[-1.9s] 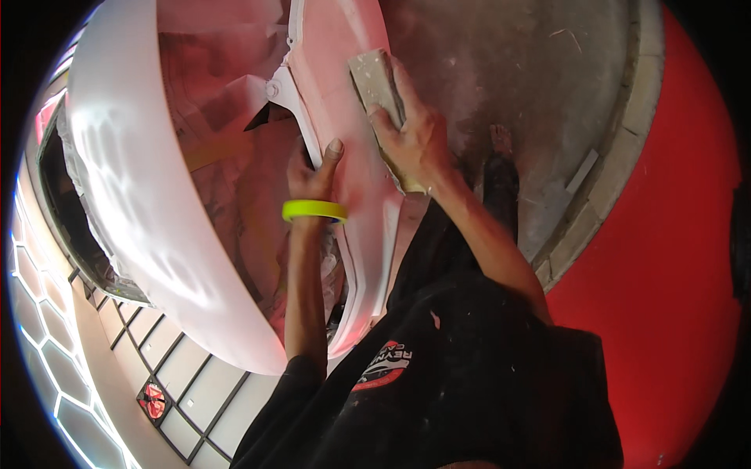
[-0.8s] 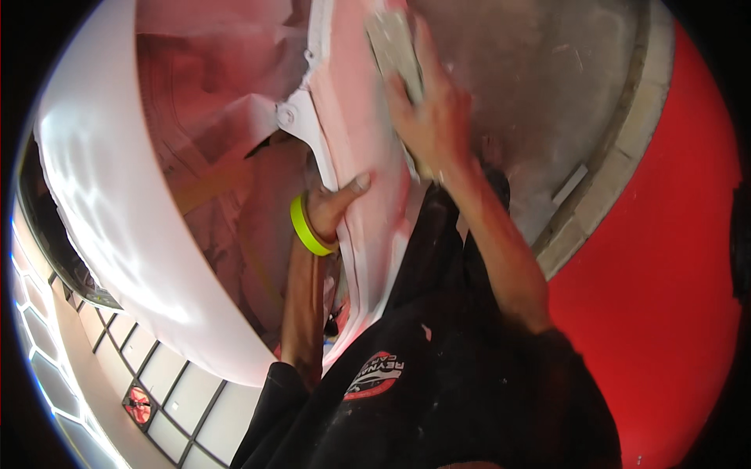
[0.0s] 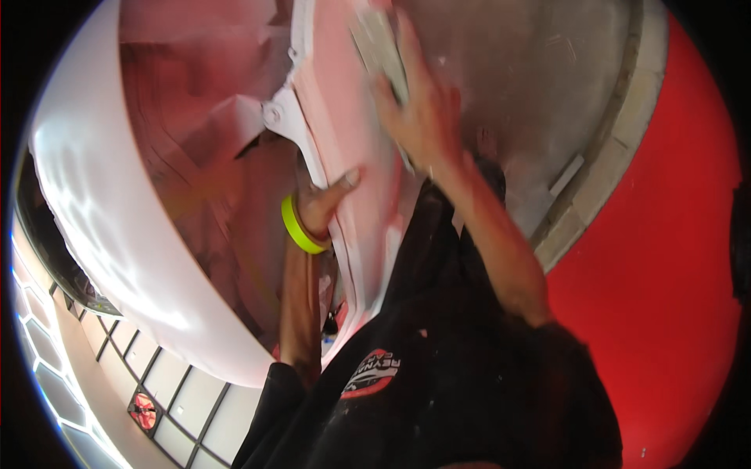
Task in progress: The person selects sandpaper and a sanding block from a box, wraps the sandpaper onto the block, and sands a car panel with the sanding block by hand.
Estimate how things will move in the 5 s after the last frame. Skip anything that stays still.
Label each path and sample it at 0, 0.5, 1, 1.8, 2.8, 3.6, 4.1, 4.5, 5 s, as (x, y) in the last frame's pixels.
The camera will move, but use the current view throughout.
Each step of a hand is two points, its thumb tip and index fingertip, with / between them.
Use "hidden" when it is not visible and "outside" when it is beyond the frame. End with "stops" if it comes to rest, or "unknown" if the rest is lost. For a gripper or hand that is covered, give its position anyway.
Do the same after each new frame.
grey sanding block: (385, 61) (373, 29) (386, 78) (378, 93) (394, 73) (400, 81) (396, 60) (399, 62) (396, 66)
yellow-backed sandpaper strip: (405, 149) (407, 130) (413, 173) hidden hidden hidden hidden hidden hidden
left hand: (352, 173)/(343, 143) (353, 164)/(353, 134) (349, 156)/(350, 128) (349, 156)/(353, 136) (329, 125)/(354, 118) (329, 132)/(350, 123) (327, 137)/(345, 126) (325, 128)/(352, 121) (328, 116)/(350, 105)
right hand: (377, 94)/(404, 39) (368, 57)/outside (374, 85)/(401, 24) (377, 91)/(397, 28) (393, 100)/(417, 47) (399, 105)/(429, 53) (392, 96)/(420, 45) (397, 94)/(426, 45) (394, 93)/(418, 40)

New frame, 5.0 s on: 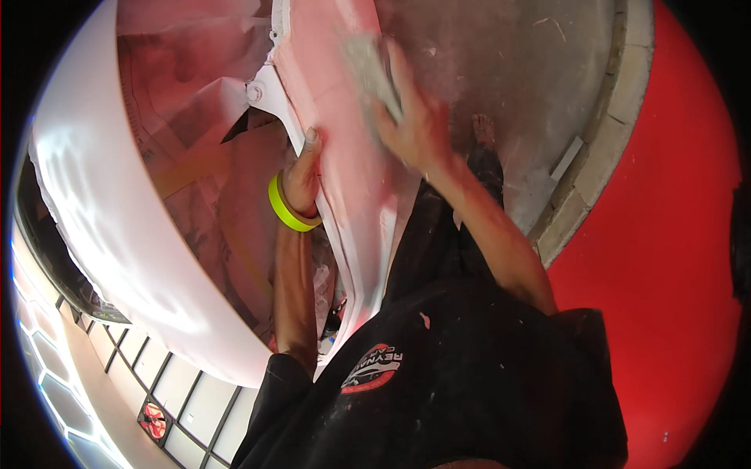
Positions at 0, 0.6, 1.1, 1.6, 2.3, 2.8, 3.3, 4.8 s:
grey sanding block: (375, 80) (448, 97) (537, 144) (485, 101) outside outside (337, 63) outside
yellow-backed sandpaper strip: hidden (455, 169) (527, 196) (484, 175) (375, 92) (372, 94) hidden (361, 52)
left hand: (314, 131)/(336, 119) (344, 143)/(303, 122) (358, 2)/outside (383, 230)/(380, 218) (304, 93)/(325, 76) (296, 101)/(314, 81) (288, 101)/(310, 83) (295, 101)/(318, 88)
right hand: (375, 106)/(395, 52) (442, 106)/(472, 60) (533, 142)/(554, 117) (481, 104)/(505, 69) (320, 15)/outside (317, 21)/outside (334, 73)/outside outside

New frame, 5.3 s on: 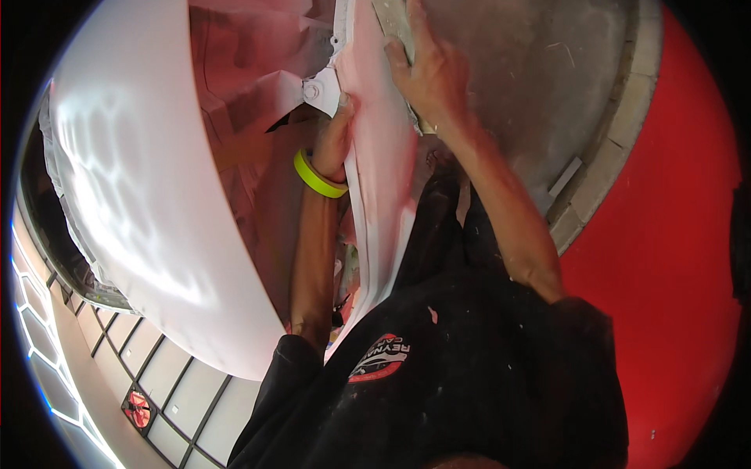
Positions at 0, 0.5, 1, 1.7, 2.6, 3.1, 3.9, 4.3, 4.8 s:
grey sanding block: (399, 33) (420, 57) (428, 63) (485, 114) (460, 196) (447, 220) (433, 265) (424, 294) (466, 236)
yellow-backed sandpaper strip: (420, 115) (425, 135) (428, 148) (474, 177) (496, 262) (482, 278) (481, 294) (540, 255) (512, 291)
left hand: (345, 98)/(367, 85) (349, 73)/(370, 61) (382, 124)/(380, 130) (388, 94)/(307, 48) (469, 181)/(457, 163) (449, 200)/(448, 187) (434, 255)/(433, 222) (405, 273)/(400, 243) (508, 246)/(495, 231)
right hand: (393, 54)/(417, 0) (399, 73)/(433, 17) (424, 76)/(459, 34) (478, 116)/(505, 83) (473, 231)/(467, 161) (474, 253)/(463, 197) (504, 288)/(497, 252) (553, 244)/(541, 219) (523, 243)/(509, 222)

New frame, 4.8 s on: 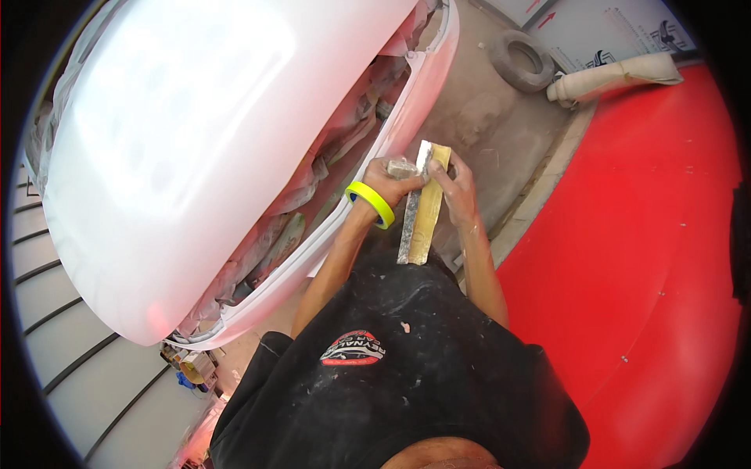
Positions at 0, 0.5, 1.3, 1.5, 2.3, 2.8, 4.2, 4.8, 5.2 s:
grey sanding block: (401, 171) (358, 164) (346, 154) (351, 155) (352, 156) (349, 163) stops
yellow-backed sandpaper strip: (424, 203) (397, 182) (369, 174) (388, 147) (386, 153) (388, 135) (393, 129) (404, 106) (407, 107)
left hand: (423, 178)/(416, 174) (381, 166)/(372, 159) (370, 153)/(364, 159) (372, 150)/(365, 156) (374, 154)/(369, 158) (366, 158)/(361, 159) stops
right hand: (432, 162)/(426, 158) (397, 140)/(396, 139) (384, 124)/(394, 127) (394, 104)/(404, 107) (398, 105)/(406, 110) (401, 85)/(411, 88) (406, 73)/(414, 77) (407, 59)/(417, 63) (409, 60)/(420, 64)

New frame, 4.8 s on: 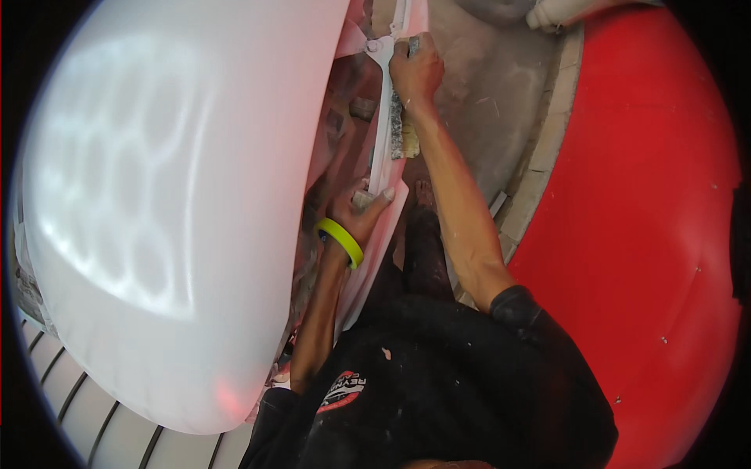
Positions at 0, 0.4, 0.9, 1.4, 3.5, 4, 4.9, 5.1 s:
grey sanding block: (363, 199) (364, 199) (357, 199) (356, 200) (344, 207) stops
yellow-backed sandpaper strip: (404, 110) (408, 111) (394, 145) (395, 169) (403, 124) (390, 115) (412, 100) (413, 85)
left hand: (385, 192)/(374, 187) (385, 193)/(373, 187) (383, 191)/(369, 185) (384, 195)/(366, 187) (366, 203)/(355, 195) (376, 200)/(363, 195) (377, 204)/(351, 203) (375, 200)/(349, 200)
right hand: (394, 51)/(406, 53) (397, 51)/(409, 53) (393, 79)/(405, 81) (390, 99)/(402, 99) (403, 68)/(411, 77) (385, 51)/(398, 55) (382, 35)/(395, 42) (385, 28)/(401, 34)

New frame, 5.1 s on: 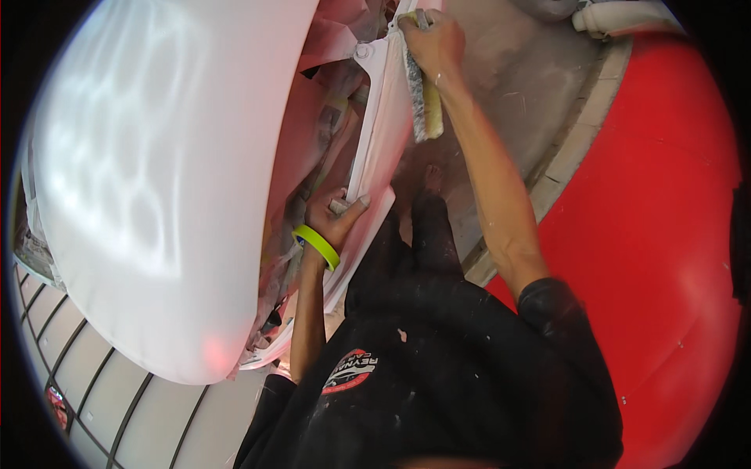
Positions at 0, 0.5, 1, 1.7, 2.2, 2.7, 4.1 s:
grey sanding block: (339, 206) (347, 201) (409, 234) hidden hidden hidden hidden
yellow-backed sandpaper strip: (422, 84) (458, 192) (427, 227) (425, 260) (414, 269) (403, 248) (420, 251)
left hand: (364, 202)/(342, 194) (364, 188)/(353, 182) (427, 231)/(425, 233) (424, 261)/(422, 264) (411, 263)/(409, 267) (408, 264)/(408, 267) (416, 261)/(414, 255)
right hand: (398, 19)/(417, 26) (438, 145)/(434, 147) (436, 88)/(442, 61) (394, 36)/(416, 5) (350, 197)/(351, 157) (328, 210)/(348, 169) (469, 231)/(476, 227)

